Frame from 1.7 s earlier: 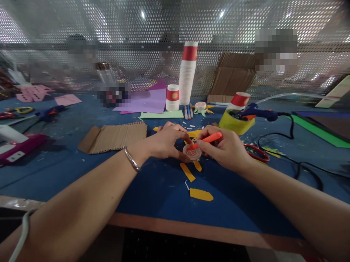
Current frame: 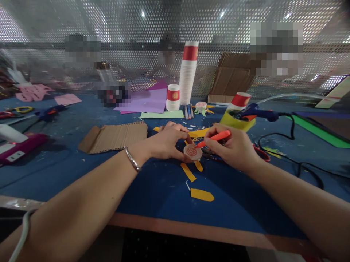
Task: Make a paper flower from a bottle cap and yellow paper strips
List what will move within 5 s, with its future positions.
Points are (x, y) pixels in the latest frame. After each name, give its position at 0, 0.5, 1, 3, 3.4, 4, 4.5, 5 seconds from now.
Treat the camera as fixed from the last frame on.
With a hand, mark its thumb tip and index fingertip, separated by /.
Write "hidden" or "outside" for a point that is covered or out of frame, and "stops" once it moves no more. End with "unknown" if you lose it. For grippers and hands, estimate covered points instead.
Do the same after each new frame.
orange marker pen: (213, 140) (213, 141) (208, 142) (207, 145) (207, 144) (210, 144) stops
right hand: (206, 139)/(209, 144) (206, 142)/(210, 146) (200, 142)/(203, 146) (199, 146)/(202, 150) (199, 144)/(202, 148) (201, 144)/(205, 149) (206, 142)/(209, 147) (207, 141)/(209, 148)

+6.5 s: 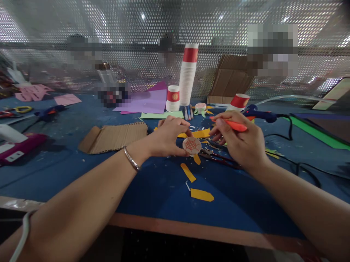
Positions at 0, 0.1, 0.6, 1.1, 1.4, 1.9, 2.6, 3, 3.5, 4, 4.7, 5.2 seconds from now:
white bottle cap with yellow paper petals: (192, 146) (192, 140) (199, 132) (201, 132) (203, 132) (200, 134) (197, 135) (200, 137) (199, 138) (200, 134) (203, 137) (208, 137)
orange marker pen: (229, 124) (224, 126) (224, 127) (223, 127) (231, 124) (234, 130) (231, 136) (235, 130) (234, 132) (242, 134) (241, 133) (251, 132)
left hand: (188, 156)/(191, 140) (189, 149)/(192, 133) (199, 147)/(197, 114) (204, 145)/(204, 128) (206, 145)/(205, 127) (205, 149)/(196, 130) (203, 152)/(192, 131) (204, 150)/(196, 133) (206, 145)/(194, 137) (209, 153)/(201, 127) (209, 159)/(200, 132) (213, 154)/(205, 133)
right hand: (218, 121)/(214, 123) (213, 123)/(210, 124) (208, 127)/(209, 127) (209, 126)/(209, 127) (219, 120)/(210, 119) (224, 127)/(220, 129) (219, 130)/(218, 139) (224, 129)/(219, 128) (224, 130)/(220, 129) (230, 129)/(230, 139) (228, 129)/(223, 138) (234, 128)/(232, 129)

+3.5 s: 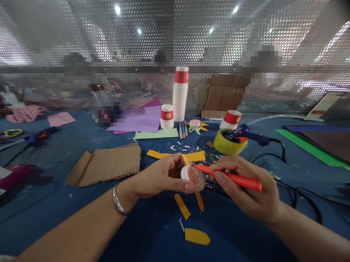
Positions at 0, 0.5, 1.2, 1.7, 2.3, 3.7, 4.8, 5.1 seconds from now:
white bottle cap with yellow paper petals: (192, 178) (193, 174) (196, 177) (201, 179) (196, 172) stops
orange marker pen: (226, 177) (235, 180) (234, 183) (243, 182) (240, 178) (245, 182) (247, 183) (249, 186)
left hand: (198, 191)/(187, 172) (202, 198)/(194, 165) (203, 207)/(193, 170) (206, 205)/(198, 172) (196, 186)/(200, 164) (200, 180)/(204, 165) stops
right hand: (217, 171)/(213, 173) (223, 173)/(223, 184) (220, 176)/(215, 185) (227, 173)/(225, 176) (225, 171)/(223, 173) (229, 170)/(229, 176) (231, 172)/(231, 181) (232, 176)/(232, 184)

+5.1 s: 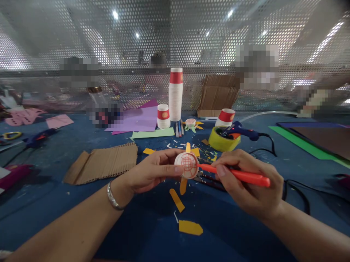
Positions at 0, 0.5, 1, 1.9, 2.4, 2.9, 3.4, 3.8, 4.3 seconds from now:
orange marker pen: (232, 174) (233, 178) (234, 184) (234, 184) (234, 184) (232, 186) (234, 189) (234, 189) (234, 185)
left hand: (187, 171)/(194, 160) (191, 173)/(197, 163) (188, 174)/(195, 159) (187, 179)/(193, 159) (189, 181)/(194, 162) stops
right hand: (218, 166)/(218, 173) (219, 169)/(219, 178) (220, 174)/(218, 184) (218, 174)/(219, 183) (219, 172)/(219, 184) (217, 178)/(217, 188) (216, 177)/(216, 189) (217, 178)/(216, 189) (217, 175)/(217, 184)

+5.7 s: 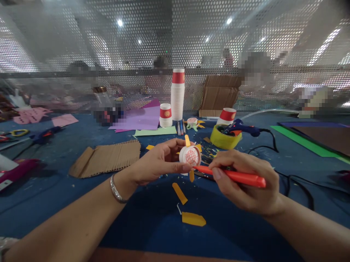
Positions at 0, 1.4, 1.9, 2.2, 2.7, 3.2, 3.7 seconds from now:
orange marker pen: (229, 175) (234, 175) (235, 176) (234, 176) (237, 176) (231, 179) (232, 182)
right hand: (216, 167)/(214, 174) (219, 165)/(218, 173) (219, 165)/(219, 175) (219, 167)/(217, 176) (221, 167)/(219, 174) (215, 171)/(212, 178) (217, 173)/(214, 181)

